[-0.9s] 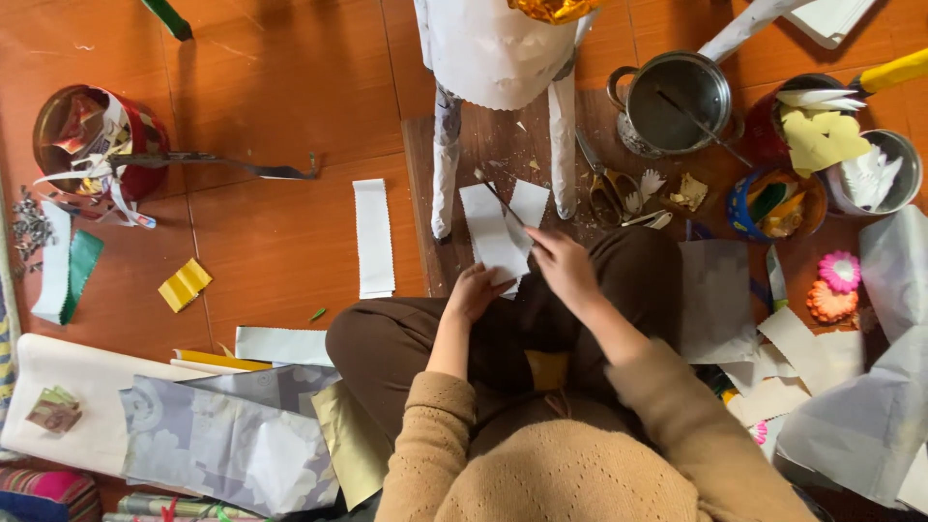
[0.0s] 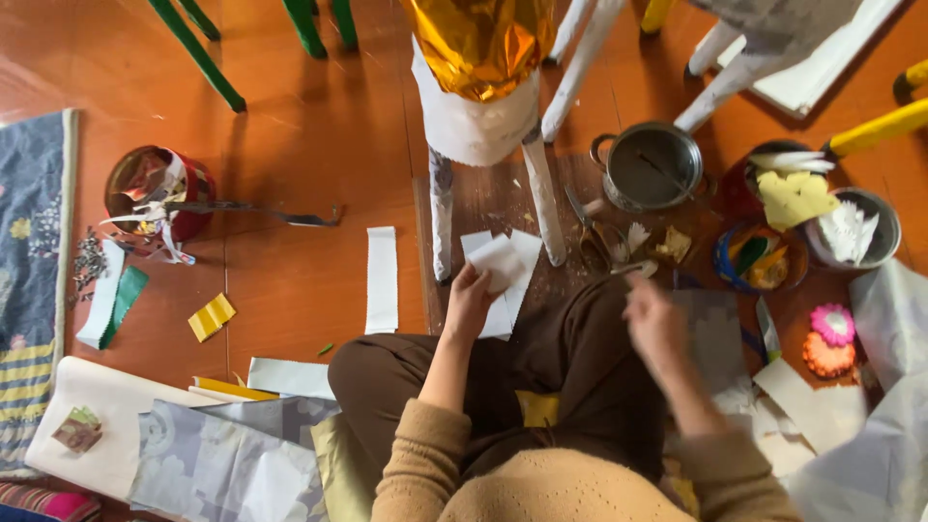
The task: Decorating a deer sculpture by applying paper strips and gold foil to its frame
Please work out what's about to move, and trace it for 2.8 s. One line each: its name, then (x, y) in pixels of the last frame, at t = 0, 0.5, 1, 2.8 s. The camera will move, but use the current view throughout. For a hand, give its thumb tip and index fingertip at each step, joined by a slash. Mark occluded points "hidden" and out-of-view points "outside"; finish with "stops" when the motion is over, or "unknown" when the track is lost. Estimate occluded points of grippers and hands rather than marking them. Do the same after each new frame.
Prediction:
white paper strip: (496, 261) (512, 257) (432, 205) (444, 186)
left hand: (489, 269)/(488, 254) (494, 273)/(500, 268) (444, 233)/(432, 205) (436, 197)/(418, 169)
right hand: (629, 301)/(623, 283) (517, 274)/(496, 268) (462, 202)/(474, 201) (451, 183)/(457, 187)

